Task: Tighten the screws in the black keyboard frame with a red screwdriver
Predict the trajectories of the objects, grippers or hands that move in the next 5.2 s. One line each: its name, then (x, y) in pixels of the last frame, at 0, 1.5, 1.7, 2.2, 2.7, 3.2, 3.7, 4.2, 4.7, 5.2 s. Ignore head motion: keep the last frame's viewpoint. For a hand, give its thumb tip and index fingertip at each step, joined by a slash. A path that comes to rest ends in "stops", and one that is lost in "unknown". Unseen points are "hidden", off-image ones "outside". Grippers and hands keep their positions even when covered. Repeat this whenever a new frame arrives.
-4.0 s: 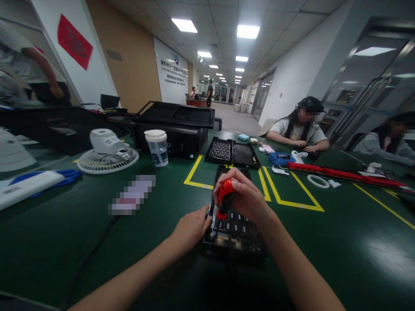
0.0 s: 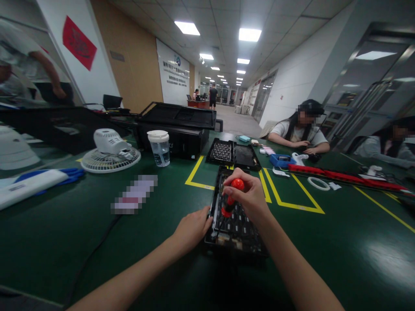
right hand: (223, 189)/(225, 185) (225, 183)/(228, 182) (235, 179)/(227, 186) (238, 179)/(227, 184) (235, 183)/(227, 184) (235, 184)/(231, 184) (234, 186)/(233, 188) (233, 186)/(236, 189) (231, 185)/(236, 189) (226, 187)/(237, 189)

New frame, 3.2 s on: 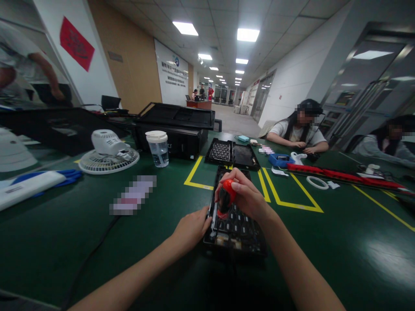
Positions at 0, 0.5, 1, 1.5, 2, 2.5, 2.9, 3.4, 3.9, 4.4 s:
right hand: (232, 184)/(228, 184) (231, 185)/(230, 187) (230, 186)/(233, 189) (228, 185)/(233, 189) (223, 187)/(235, 188) (221, 190)/(222, 180) (222, 189)/(222, 184) (219, 189)/(227, 185) stops

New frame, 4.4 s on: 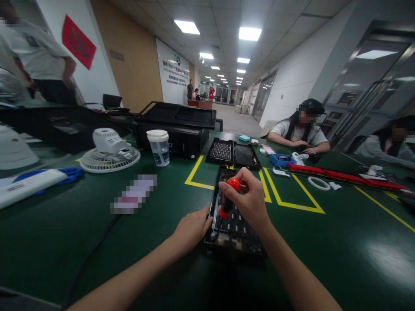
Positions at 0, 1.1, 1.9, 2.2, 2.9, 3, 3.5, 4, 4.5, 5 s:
right hand: (221, 187)/(234, 188) (224, 185)/(228, 187) (238, 180)/(228, 187) (239, 180)/(228, 185) (237, 185)/(234, 184) (236, 185)/(234, 186) (234, 189)/(237, 191) (232, 185)/(238, 189) (229, 184)/(236, 191) (231, 180)/(242, 190)

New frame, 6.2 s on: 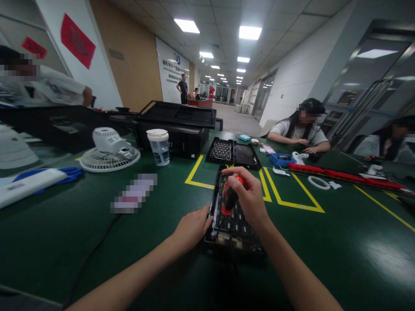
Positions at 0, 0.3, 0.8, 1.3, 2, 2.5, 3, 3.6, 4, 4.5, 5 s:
right hand: (230, 177)/(225, 174) (231, 179)/(225, 175) (238, 176)/(227, 182) (238, 179)/(229, 183) (237, 181)/(233, 180) (235, 184)/(235, 183) (233, 184)/(238, 186) (231, 182)/(242, 189) stops

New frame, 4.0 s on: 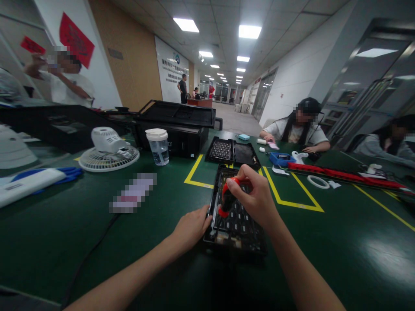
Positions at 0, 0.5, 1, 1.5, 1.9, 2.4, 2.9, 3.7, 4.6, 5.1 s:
right hand: (228, 179)/(240, 188) (227, 180)/(239, 190) (229, 179)/(241, 189) (227, 181)/(224, 175) (238, 178)/(228, 192) (237, 180)/(228, 189) (237, 183)/(228, 185) (233, 183)/(232, 184) (228, 186)/(232, 192) (227, 183)/(233, 189)

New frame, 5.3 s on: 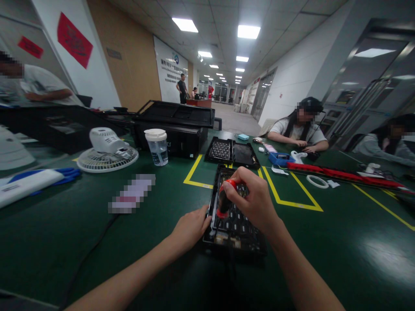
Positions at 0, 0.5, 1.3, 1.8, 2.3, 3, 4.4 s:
right hand: (226, 182)/(233, 190) (227, 182)/(236, 189) (227, 183)/(236, 192) (225, 181)/(232, 184) (226, 186)/(218, 186) (232, 184)/(222, 189) (235, 182)/(233, 183)

